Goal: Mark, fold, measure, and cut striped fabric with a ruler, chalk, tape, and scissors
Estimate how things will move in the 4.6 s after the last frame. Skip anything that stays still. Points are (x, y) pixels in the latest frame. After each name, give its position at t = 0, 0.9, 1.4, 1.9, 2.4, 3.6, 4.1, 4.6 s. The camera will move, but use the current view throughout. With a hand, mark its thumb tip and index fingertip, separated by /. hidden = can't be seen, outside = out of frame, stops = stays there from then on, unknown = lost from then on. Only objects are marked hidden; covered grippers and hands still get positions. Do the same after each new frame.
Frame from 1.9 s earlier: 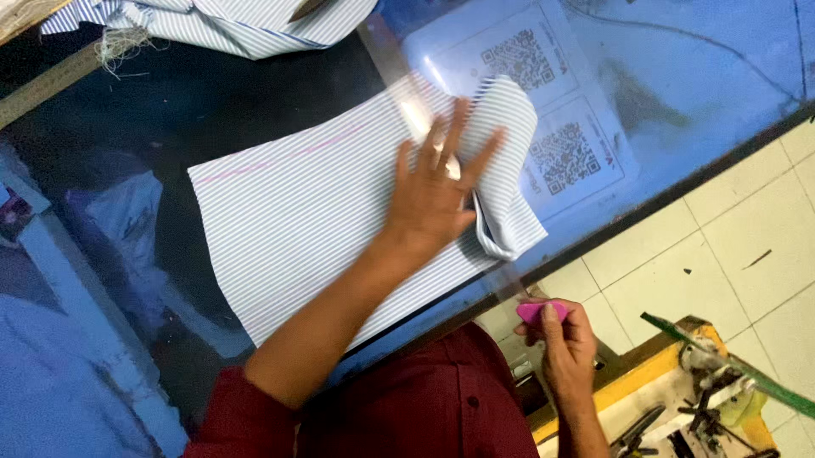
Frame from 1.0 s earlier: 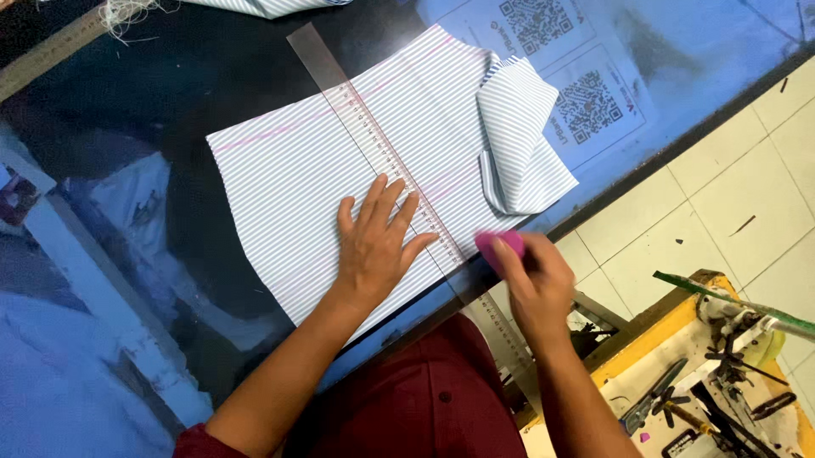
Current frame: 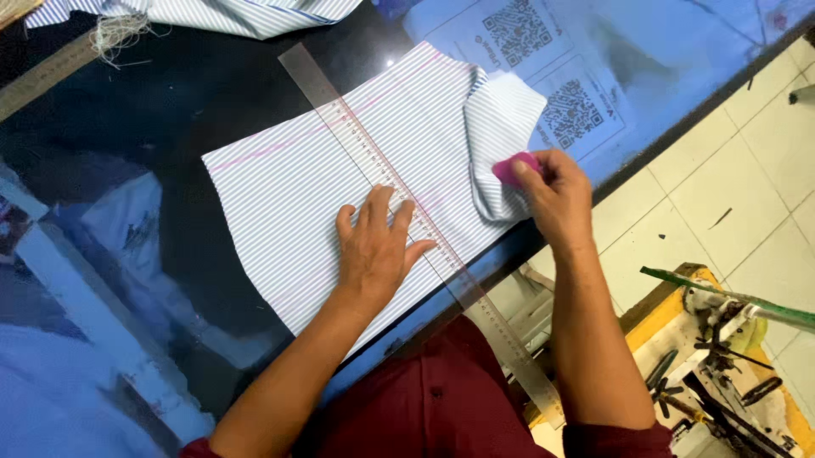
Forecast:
clear plastic ruler: (420, 232) (422, 236) (430, 249) (446, 267) (446, 274) (596, 128) (603, 7) (647, 20)
pink tailor's chalk: (514, 169) (443, 260) (421, 166) (512, 243) (424, 179) (654, 250) (669, 76) (569, 56)
striped fabric panel: (369, 184) (326, 224) (329, 217) (330, 223) (328, 228) (363, 201) (378, 198) (386, 201)
left hand: (433, 242)/(408, 202) (398, 230)/(418, 209) (395, 244)/(403, 236) (394, 251)/(403, 233) (399, 239)/(401, 237) (423, 231)/(381, 179) (422, 200)/(389, 178) (496, 109)/(489, 104)
right hand: (517, 163)/(526, 162) (435, 260)/(431, 257) (418, 167)/(424, 144) (507, 246)/(517, 221) (423, 178)/(424, 152) (674, 238)/(658, 238) (690, 54)/(672, 68) outside

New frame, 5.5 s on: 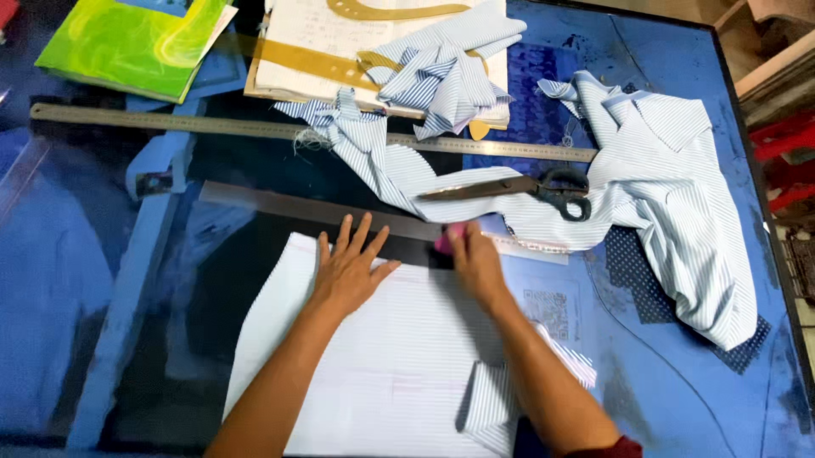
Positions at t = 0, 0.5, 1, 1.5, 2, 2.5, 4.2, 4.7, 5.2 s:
clear plastic ruler: (382, 221) (351, 181) (355, 189) stops
pink tailor's chalk: (450, 238) (481, 166) (458, 143) stops
striped fabric panel: (388, 350) (379, 340) (378, 345) (373, 349) (245, 345) (240, 341) (228, 323) (33, 408) (33, 408)
striped fabric panel with curved chalk lines: (446, 70) (446, 70) (446, 70) (446, 70) (446, 70) (446, 70) (433, 66) (354, 54) (440, 254)
left hand: (398, 261)/(386, 230) (396, 218)/(380, 194) (263, 324)/(235, 317) (246, 341)/(232, 343) (295, 360)/(253, 317) (315, 379)/(291, 333) (263, 368)/(256, 369) (213, 339)/(209, 328) (245, 256)/(249, 237)
right hand: (449, 231)/(456, 238) (479, 155)/(483, 161) (464, 140)/(472, 137) (499, 393)/(492, 358) (456, 398)/(460, 367) (441, 366)/(443, 349) (425, 124)/(430, 116) outside (728, 215)/(704, 210)

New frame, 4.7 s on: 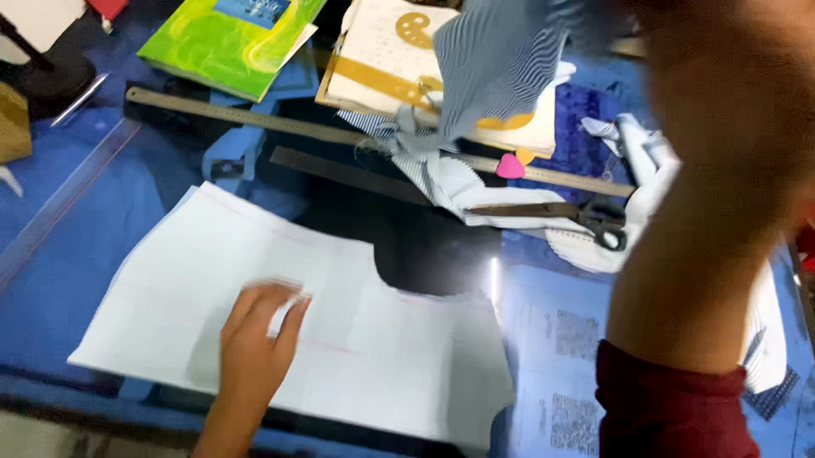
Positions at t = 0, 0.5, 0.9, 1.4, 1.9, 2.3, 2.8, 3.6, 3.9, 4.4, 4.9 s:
striped fabric panel with curved chalk lines: (497, 64) (520, 247) (264, 296) (295, 331) (294, 330) (300, 328) (301, 322) (278, 309) (280, 309) (276, 305) (272, 303)
left hand: (303, 301)/(299, 292) (330, 235)/(339, 217) (140, 292)/(158, 281) (237, 312)/(245, 303) (302, 271)/(303, 262) (311, 255)/(313, 248) (292, 294)/(287, 257) (363, 372)/(363, 337) (360, 364)/(348, 320) (371, 341)/(361, 336) (366, 333)/(359, 335)
right hand: outside (799, 231)/(772, 229) (505, 393)/(497, 423) (463, 378)/(481, 378) (447, 383)/(473, 367) (439, 379)/(463, 363) (439, 380)/(457, 367) (427, 373)/(457, 349) (428, 343)/(437, 324) (401, 339)/(405, 331) (385, 333)/(384, 319)

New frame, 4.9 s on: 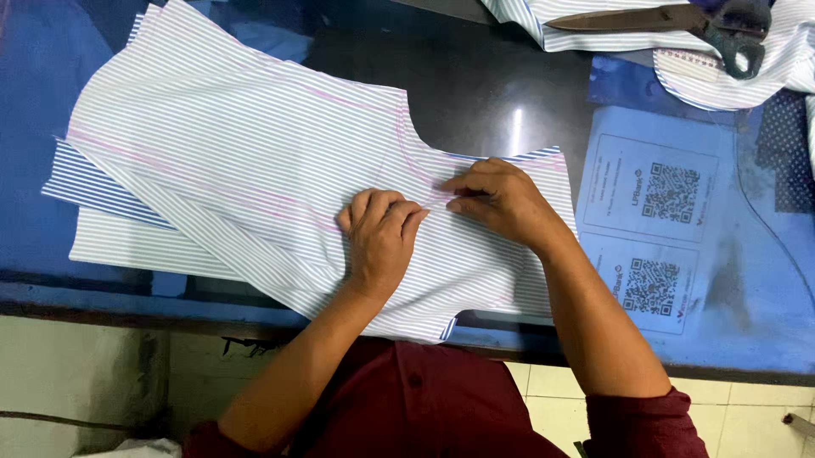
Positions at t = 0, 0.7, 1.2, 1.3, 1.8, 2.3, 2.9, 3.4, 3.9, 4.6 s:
left hand: (423, 210)/(415, 212) (423, 206)/(412, 208) (418, 202)/(411, 203) (420, 202)/(419, 198) (421, 207)/(431, 200) (420, 209)/(433, 199) (421, 211)/(436, 199) (409, 210)/(392, 213) (433, 217)/(437, 215) (431, 224)/(438, 212)
right hand: (448, 208)/(445, 191) (448, 198)/(450, 191) (448, 194)/(449, 185) (447, 193)/(448, 184) (490, 181)/(486, 173) (430, 251)/(449, 211) (458, 229)/(443, 194) (470, 235)/(444, 197) (479, 231)/(446, 198) (466, 222)/(447, 190)

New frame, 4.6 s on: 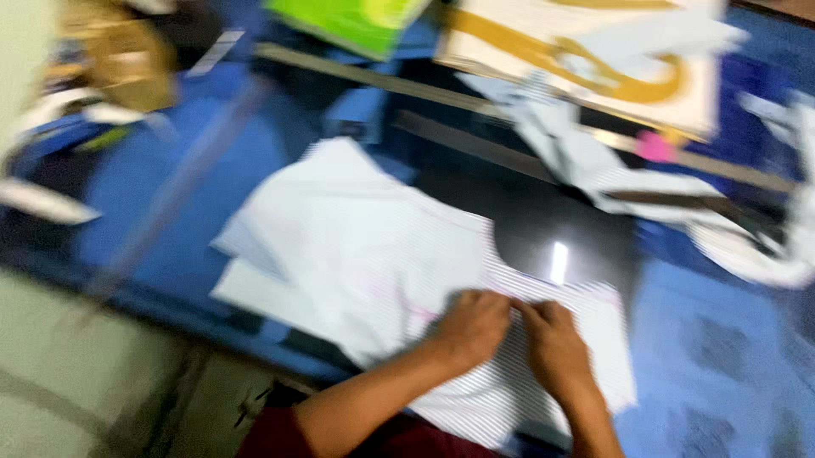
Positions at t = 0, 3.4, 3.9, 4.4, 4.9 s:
striped fabric panel with curved chalk lines: (407, 274) (415, 266) (426, 265) (419, 263) (412, 259)
green measuring tape: hidden (622, 161) (622, 197) (602, 193) (611, 197)
left hand: (500, 325)/(506, 316) (499, 307)/(521, 289) (514, 315)/(530, 297) (501, 318)/(523, 297) (500, 313)/(515, 296)
right hand: (528, 330)/(514, 300) outside/(797, 137) (736, 244)/(726, 228) (558, 239)/(555, 232) (540, 212)/(542, 211)

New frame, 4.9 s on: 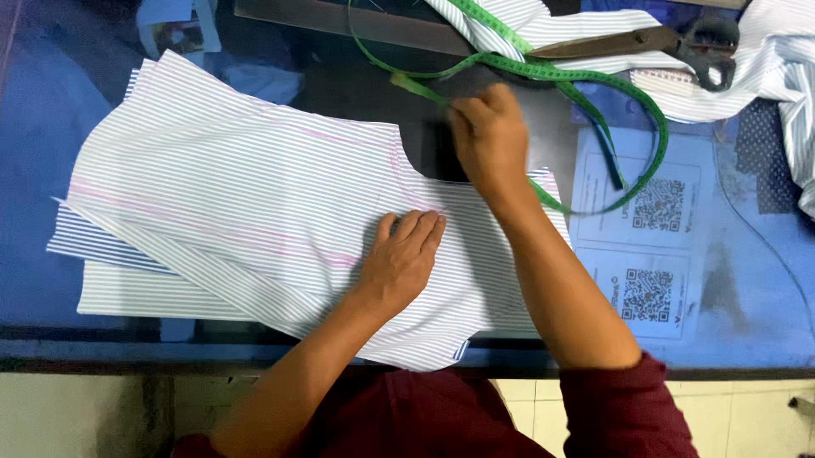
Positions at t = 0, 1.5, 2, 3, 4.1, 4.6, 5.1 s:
green measuring tape: (535, 71) (550, 62) (547, 63) (556, 62) (563, 66) (563, 67) (557, 63)
left hand: (430, 244)/(443, 221) (396, 241)/(409, 214) (396, 252)/(401, 230) (415, 245)/(424, 227) (423, 243)/(429, 221) (423, 244)/(429, 220) (429, 229)/(437, 214)
right hand: (452, 111)/(455, 109) (411, 201)/(417, 201) (405, 195)/(412, 200) (463, 206)/(463, 205) (453, 209)/(451, 206) stops

